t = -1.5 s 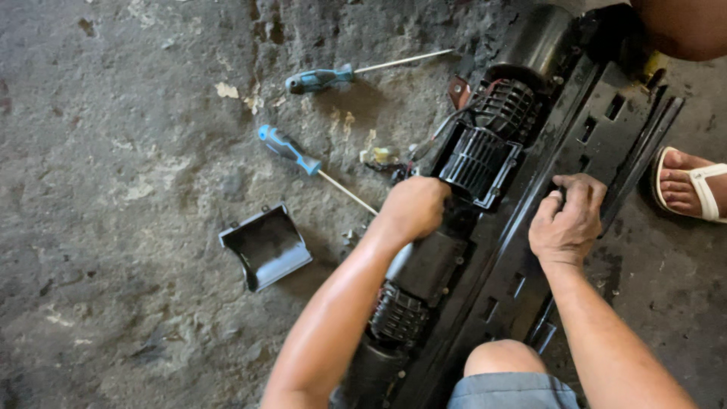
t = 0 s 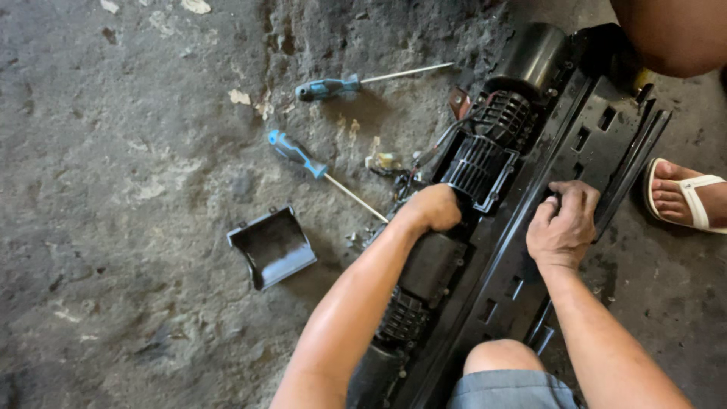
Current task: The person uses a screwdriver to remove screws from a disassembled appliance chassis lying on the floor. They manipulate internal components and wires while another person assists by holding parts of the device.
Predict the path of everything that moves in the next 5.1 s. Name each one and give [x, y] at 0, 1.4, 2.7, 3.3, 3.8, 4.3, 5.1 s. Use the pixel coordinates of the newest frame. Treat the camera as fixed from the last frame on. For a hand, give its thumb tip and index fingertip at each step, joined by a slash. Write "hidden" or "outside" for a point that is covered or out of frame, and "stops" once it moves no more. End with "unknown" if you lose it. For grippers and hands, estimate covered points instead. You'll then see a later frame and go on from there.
left hand: [452, 212]/[450, 211] [489, 187]/[492, 189] [486, 192]/[484, 196] [487, 197]/[486, 199] [486, 195]/[483, 205] [486, 198]/[485, 206] [489, 194]/[486, 196]
right hand: [553, 200]/[556, 191] [481, 220]/[488, 215] [483, 221]/[488, 218] [482, 225]/[489, 223] [483, 216]/[486, 216] [479, 218]/[483, 216] [485, 224]/[490, 222]

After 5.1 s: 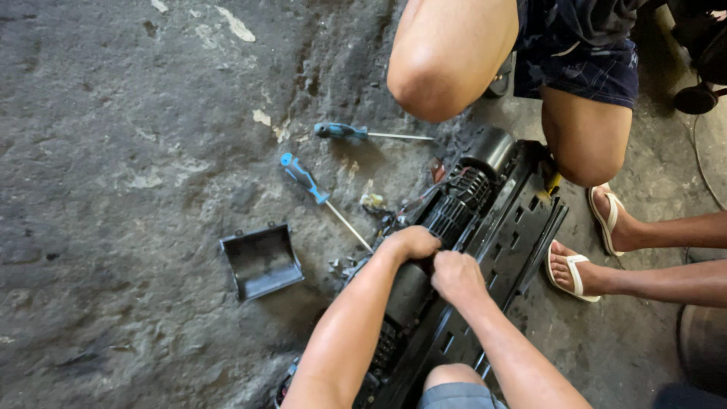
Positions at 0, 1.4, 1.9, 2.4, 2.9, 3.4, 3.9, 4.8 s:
left hand: [444, 248]/[440, 250] [427, 270]/[422, 261] [432, 276]/[420, 261] [432, 273]/[425, 263] [432, 271]/[422, 261] [430, 275]/[420, 262] [427, 276]/[418, 261] [417, 265]/[413, 258]
right hand: [441, 271]/[444, 270] [449, 265]/[446, 260] [463, 261]/[460, 258] [461, 262]/[458, 259] [459, 262]/[457, 260] stops

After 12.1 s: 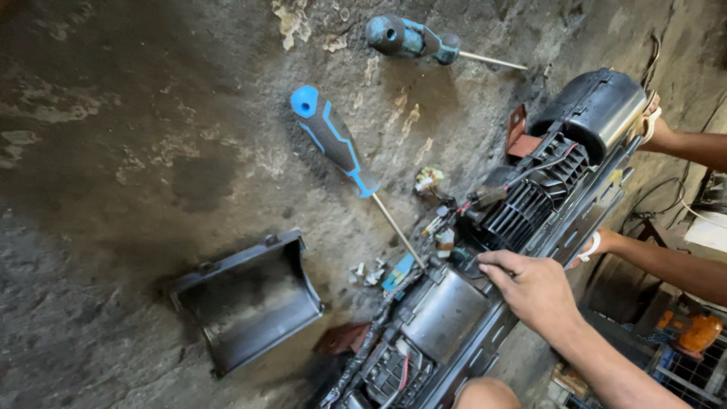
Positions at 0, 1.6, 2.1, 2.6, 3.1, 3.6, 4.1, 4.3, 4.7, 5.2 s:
right hand: [486, 269]/[485, 260] [483, 264]/[482, 265] [482, 282]/[477, 268] [475, 269]/[483, 259] [472, 277]/[504, 253] [545, 279]/[555, 254] [533, 275]/[541, 252] [530, 272]/[533, 253] [532, 273]/[532, 259] [532, 271]/[533, 260]

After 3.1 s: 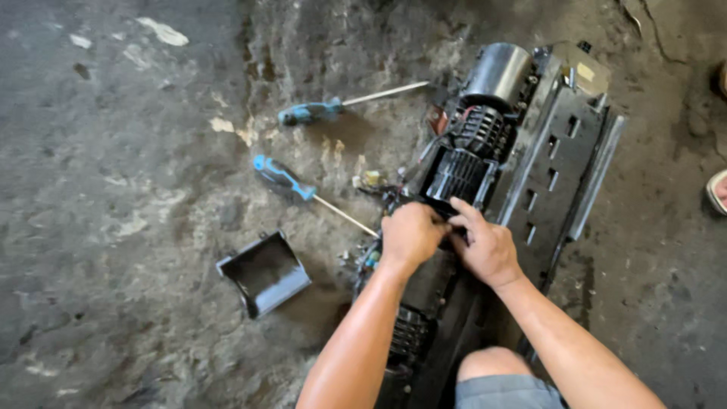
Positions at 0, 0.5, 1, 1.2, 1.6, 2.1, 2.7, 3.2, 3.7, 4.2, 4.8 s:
blue and grey screwdriver: [307, 193] [307, 193] [307, 193] [307, 193] [307, 193] [307, 193] [307, 193] [307, 193] [307, 193] [311, 194] [353, 200]
left hand: [451, 228]/[438, 226] [439, 231]/[441, 227] [445, 236]/[447, 229] [448, 235]/[448, 229] [445, 239]/[446, 236] [448, 240]/[447, 233] [446, 241]/[445, 234] [446, 241]/[439, 237] [446, 238]/[445, 230] [292, 162]/[243, 156] [318, 180]/[294, 171]
right hand: [452, 234]/[456, 201] [508, 208]/[514, 184] [491, 208]/[498, 187] [488, 207]/[490, 191] [483, 206]/[482, 195] [482, 203]/[481, 195] [479, 204]/[480, 195] [481, 205]/[479, 195] [473, 201]/[475, 191] stops

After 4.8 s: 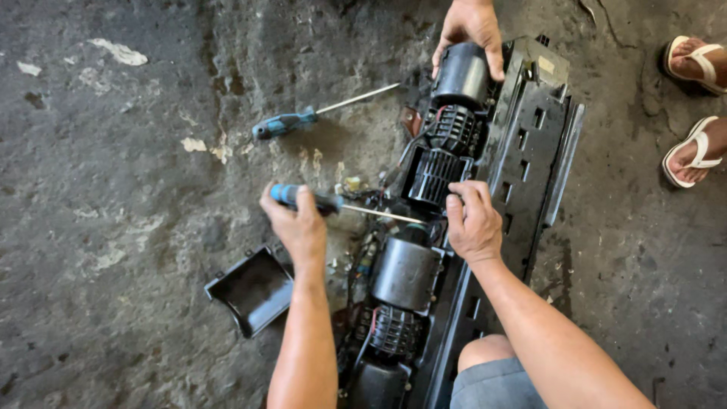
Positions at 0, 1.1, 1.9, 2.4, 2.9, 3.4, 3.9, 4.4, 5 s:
blue and grey screwdriver: [336, 204] [351, 206] [356, 212] [341, 206] [350, 208] [352, 209] [353, 214] [358, 200] [357, 207]
left hand: [300, 189]/[275, 182] [320, 189]/[296, 180] [295, 198]/[293, 179] [293, 192]/[284, 181] [306, 187]/[300, 181] [311, 188]/[305, 182] [315, 188]/[303, 190] [313, 192]/[299, 175] [298, 198]/[297, 177]

